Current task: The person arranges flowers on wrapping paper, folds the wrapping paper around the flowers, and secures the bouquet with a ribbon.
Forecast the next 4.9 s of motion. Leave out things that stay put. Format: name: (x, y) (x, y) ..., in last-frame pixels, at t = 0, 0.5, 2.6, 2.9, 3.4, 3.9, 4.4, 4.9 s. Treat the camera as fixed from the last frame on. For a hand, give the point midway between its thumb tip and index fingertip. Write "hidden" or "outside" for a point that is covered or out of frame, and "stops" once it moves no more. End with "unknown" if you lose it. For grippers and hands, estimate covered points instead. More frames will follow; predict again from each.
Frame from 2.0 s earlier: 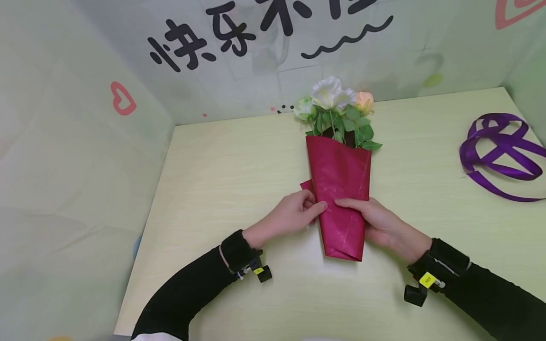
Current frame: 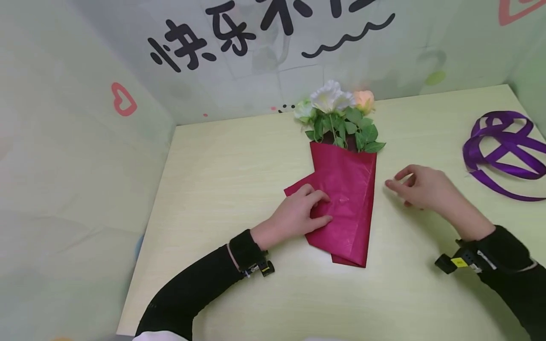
purple satin ribbon: (506, 147) (506, 140) (373, 172) (369, 173) (371, 166) (362, 170) (352, 177) (350, 177)
left hand: (323, 210) (325, 207) (255, 152) (322, 167) (285, 159) (257, 165) (290, 175) (287, 180)
right hand: (384, 182) (467, 157) (398, 147) (383, 151) (431, 144) unknown

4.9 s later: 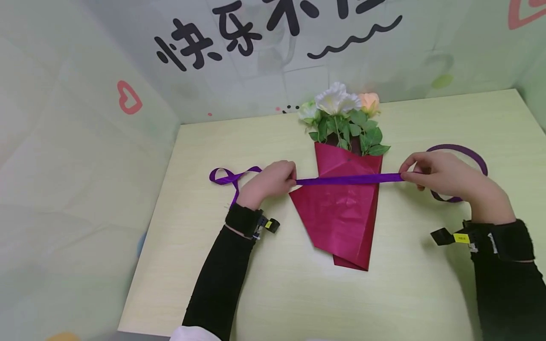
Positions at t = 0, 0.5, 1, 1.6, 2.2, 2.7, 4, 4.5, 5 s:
purple satin ribbon: (354, 179) (352, 192) (353, 233) (358, 261) (360, 271) (362, 274) stops
left hand: (290, 180) (278, 194) (274, 229) (275, 253) (274, 255) (276, 247) (315, 216) (312, 216) (311, 215)
right hand: (392, 176) (405, 194) (418, 234) (442, 262) (446, 265) unknown

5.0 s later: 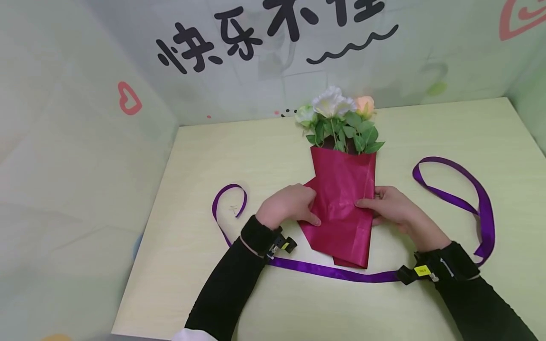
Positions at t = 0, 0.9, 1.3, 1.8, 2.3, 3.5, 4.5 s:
left hand: (309, 217) (314, 210) (310, 221) (323, 192) (327, 188) (324, 196) (327, 190)
right hand: (349, 199) (332, 193) (334, 192) (332, 190) (334, 193) (345, 210) (366, 261)

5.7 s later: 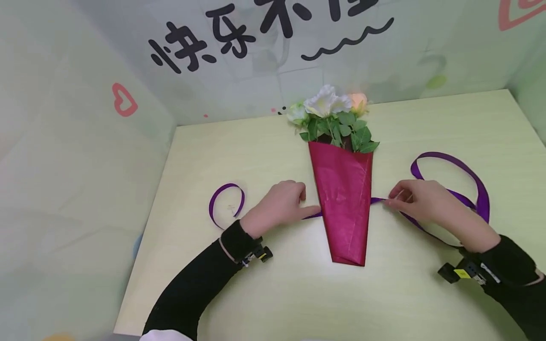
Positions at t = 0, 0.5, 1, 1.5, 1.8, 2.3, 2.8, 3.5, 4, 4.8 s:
left hand: (305, 206) (284, 207) (276, 195) (262, 181) (264, 160) (242, 137) (240, 136) (256, 174) (276, 164) (291, 133)
right hand: (379, 203) (400, 198) (401, 214) (421, 188) (409, 176) (405, 174) (403, 170) (396, 173) (394, 173) (401, 164)

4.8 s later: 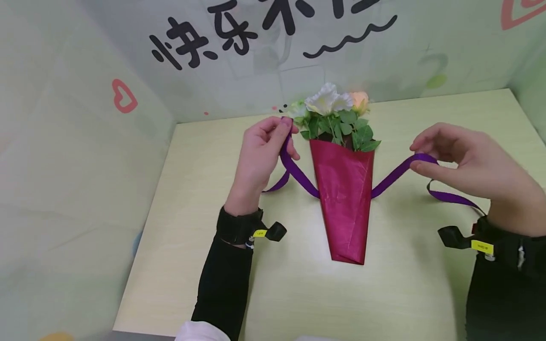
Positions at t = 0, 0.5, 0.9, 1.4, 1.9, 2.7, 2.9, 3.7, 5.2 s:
purple satin ribbon: (374, 193) (354, 166) (358, 165) (363, 172) (350, 174) (350, 169) (349, 168) (350, 168) (342, 175)
left hand: (292, 130) (352, 171) (354, 177) (352, 181) (338, 166) (336, 167) (336, 163) (340, 174) (286, 164)
right hand: (402, 162) (360, 170) (357, 162) (381, 138) (352, 164) (352, 167) (349, 167) (351, 165) (365, 169)

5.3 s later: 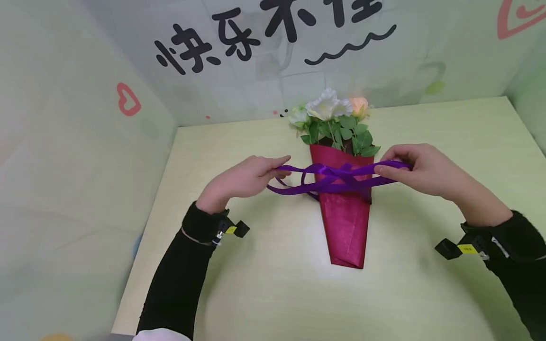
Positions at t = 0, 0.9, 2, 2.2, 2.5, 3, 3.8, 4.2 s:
purple satin ribbon: (341, 177) (345, 195) (345, 202) (341, 201) (341, 200) (342, 200) (344, 202) (345, 206)
left hand: (282, 167) (270, 186) (295, 204) (283, 205) (269, 208) (284, 203) (302, 209) (300, 208)
right hand: (373, 173) (409, 193) (376, 205) (389, 202) (410, 200) unknown

